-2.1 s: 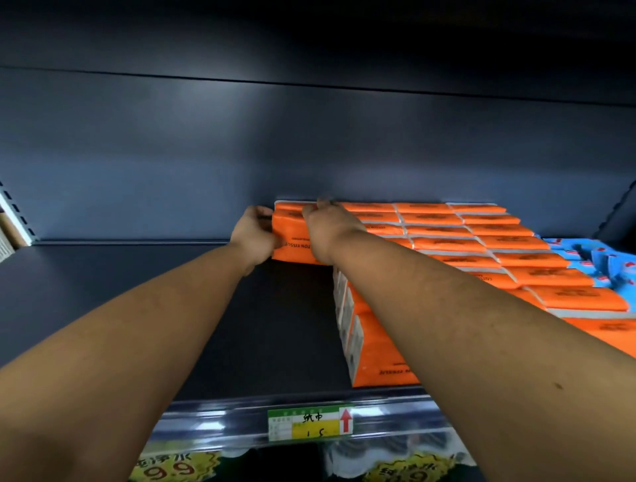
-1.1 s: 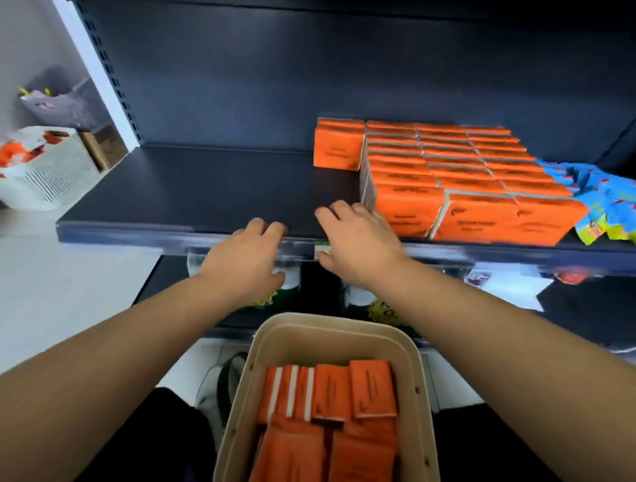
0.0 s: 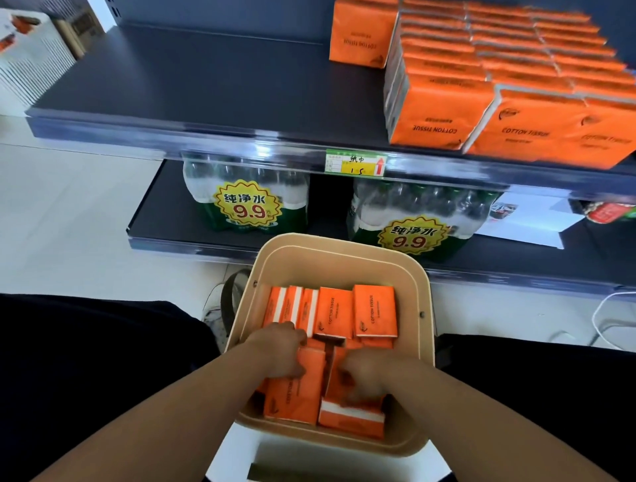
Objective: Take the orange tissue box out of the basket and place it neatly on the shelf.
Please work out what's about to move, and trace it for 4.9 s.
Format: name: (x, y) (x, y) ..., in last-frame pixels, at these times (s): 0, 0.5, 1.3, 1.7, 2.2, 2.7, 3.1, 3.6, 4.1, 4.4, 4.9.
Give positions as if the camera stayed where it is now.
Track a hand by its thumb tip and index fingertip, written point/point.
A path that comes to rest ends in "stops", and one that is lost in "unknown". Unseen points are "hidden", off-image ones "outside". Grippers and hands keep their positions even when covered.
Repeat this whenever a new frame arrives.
orange tissue pack: (296, 386) (296, 386) (292, 382) (291, 382) (286, 361) (287, 256) (292, 104) (304, 35) (316, 43) (345, 30) (353, 16)
orange tissue pack: (352, 383) (351, 383) (349, 389) (351, 385) (352, 366) (364, 276) (365, 137) (361, 49) (355, 58) (351, 67) (352, 69)
left hand: (306, 369)/(305, 338) (303, 374)/(307, 338) (299, 372)/(302, 338) (298, 372)/(301, 338) (291, 350)/(293, 318) (290, 258)/(293, 233) (289, 123)/(296, 95) (299, 58)/(306, 26) (318, 71)/(312, 45) (327, 44)/(323, 31) (329, 35)/(333, 33)
right hand: (346, 401)/(343, 378) (346, 382)/(340, 373) (340, 404)/(324, 364) (343, 398)/(327, 361) (349, 363)/(335, 328) (367, 282)/(365, 240) (367, 145)/(371, 97) (356, 55)/(359, 4) (356, 62)/(349, 21) (356, 65)/(346, 31) (359, 57)/(348, 27)

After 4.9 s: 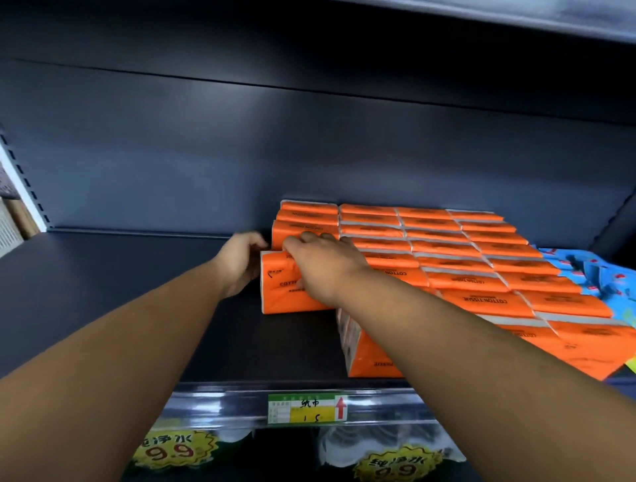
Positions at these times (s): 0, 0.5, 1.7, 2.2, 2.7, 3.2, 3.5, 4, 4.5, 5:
orange tissue pack: (293, 236) (304, 228) stops
orange tissue pack: (296, 282) (297, 261) (303, 252) stops
left hand: (270, 250)/(276, 242) (285, 275)/(254, 229) (241, 369)/(242, 287) outside outside outside outside outside outside (155, 401)/(176, 350)
right hand: (302, 274)/(289, 245) (314, 246)/(303, 219) (319, 352)/(340, 298) outside outside outside outside outside outside (354, 453)/(332, 360)

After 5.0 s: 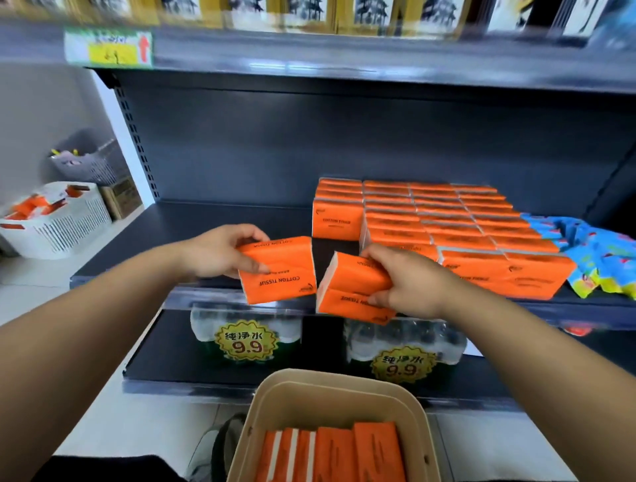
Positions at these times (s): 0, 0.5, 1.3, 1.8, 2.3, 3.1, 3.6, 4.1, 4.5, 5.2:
orange tissue pack: (278, 269) (312, 233) (336, 218) (335, 213) stops
orange tissue pack: (356, 288) (339, 260) (330, 250) (330, 239) (330, 238) (336, 229) stops
orange tissue pack: outside outside outside outside outside outside outside outside outside (289, 400)
left hand: (265, 272)/(271, 251) (306, 241)/(307, 222) (326, 229)/(324, 226) (316, 250)/(328, 216) (312, 254)/(303, 219) (302, 395)/(309, 356) outside/(290, 466) outside/(290, 473) outside (285, 395)/(297, 367)
right hand: (367, 299)/(356, 257) (348, 268)/(336, 235) (342, 252)/(327, 225) (349, 239)/(334, 205) (342, 233)/(341, 204) (329, 376)/(334, 342) outside/(330, 461) outside outside outside/(335, 454)

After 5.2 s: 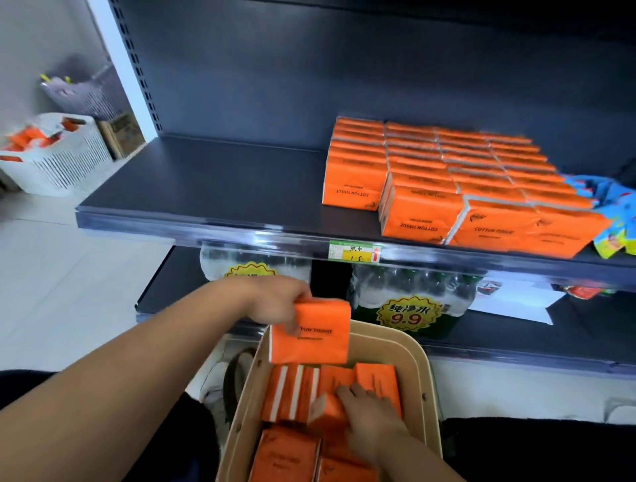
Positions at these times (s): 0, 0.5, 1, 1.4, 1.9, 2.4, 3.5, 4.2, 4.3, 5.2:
orange tissue pack: (310, 332) (354, 164) (344, 178) (349, 175) (356, 171) stops
orange tissue pack: (336, 416) (347, 319) (362, 208) (342, 187) (354, 202) (353, 199) (359, 206) stops
left hand: (297, 332)/(309, 307) (341, 172)/(337, 144) (338, 190)/(326, 167) (320, 153)/(342, 178) (330, 180)/(345, 171) (334, 222)/(339, 172) (325, 257)/(322, 247) (327, 413)/(320, 380) (328, 419)/(320, 387) (338, 402)/(337, 409)
right hand: (348, 427)/(339, 388) (354, 330)/(345, 290) (368, 215)/(361, 175) (351, 188)/(335, 155) (363, 190)/(340, 165) (372, 211)/(360, 164) (362, 251)/(364, 230) (380, 386)/(382, 368) (372, 399)/(386, 384) (364, 401)/(402, 380)

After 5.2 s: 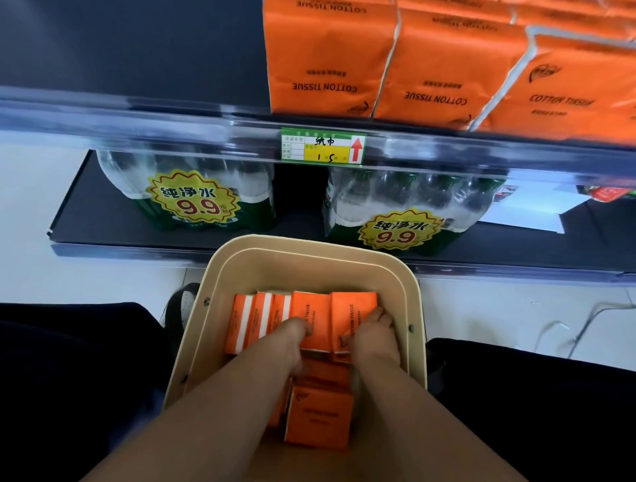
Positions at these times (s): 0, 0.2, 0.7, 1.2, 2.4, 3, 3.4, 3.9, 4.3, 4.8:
orange tissue pack: (311, 320) (311, 319) (313, 310) (312, 308) (266, 288) (183, 183) outside outside outside outside
orange tissue pack: (353, 320) (352, 320) (352, 320) (346, 320) (301, 309) (237, 248) outside outside outside outside
left hand: (312, 333)/(311, 339) (303, 333)/(305, 328) (304, 326)/(303, 326) (311, 314)/(309, 327) (255, 287)/(254, 262) (161, 208)/(167, 156) outside outside outside outside
right hand: (342, 330)/(386, 306) (344, 330)/(386, 305) (346, 331)/(372, 314) (352, 336)/(373, 305) (319, 317)/(307, 276) (254, 266)/(237, 197) (129, 26)/outside outside outside outside

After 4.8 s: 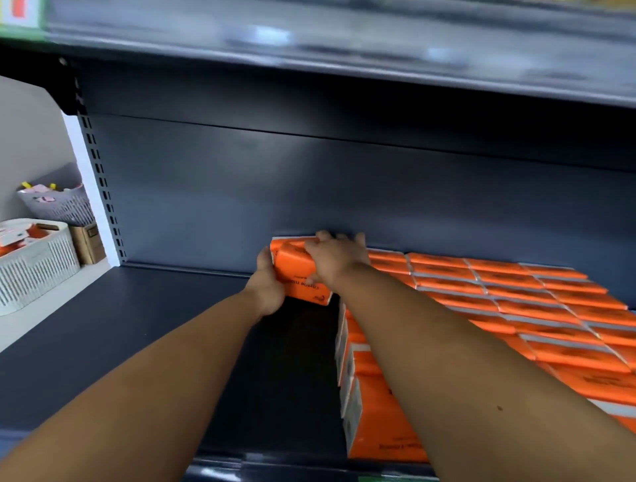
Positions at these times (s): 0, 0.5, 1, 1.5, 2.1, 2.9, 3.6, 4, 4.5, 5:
orange tissue pack: (293, 244) (307, 247) (307, 248) (317, 250) (317, 250) (317, 250) hidden hidden hidden hidden
left hand: (291, 278)/(272, 244) (286, 286)/(295, 261) (292, 283)/(307, 264) (292, 292)/(291, 248) outside/(383, 412) outside outside outside outside outside
right hand: (307, 279)/(308, 244) (334, 275)/(327, 245) (337, 276)/(329, 245) (350, 277)/(359, 249) (440, 478)/(450, 370) outside outside outside outside outside

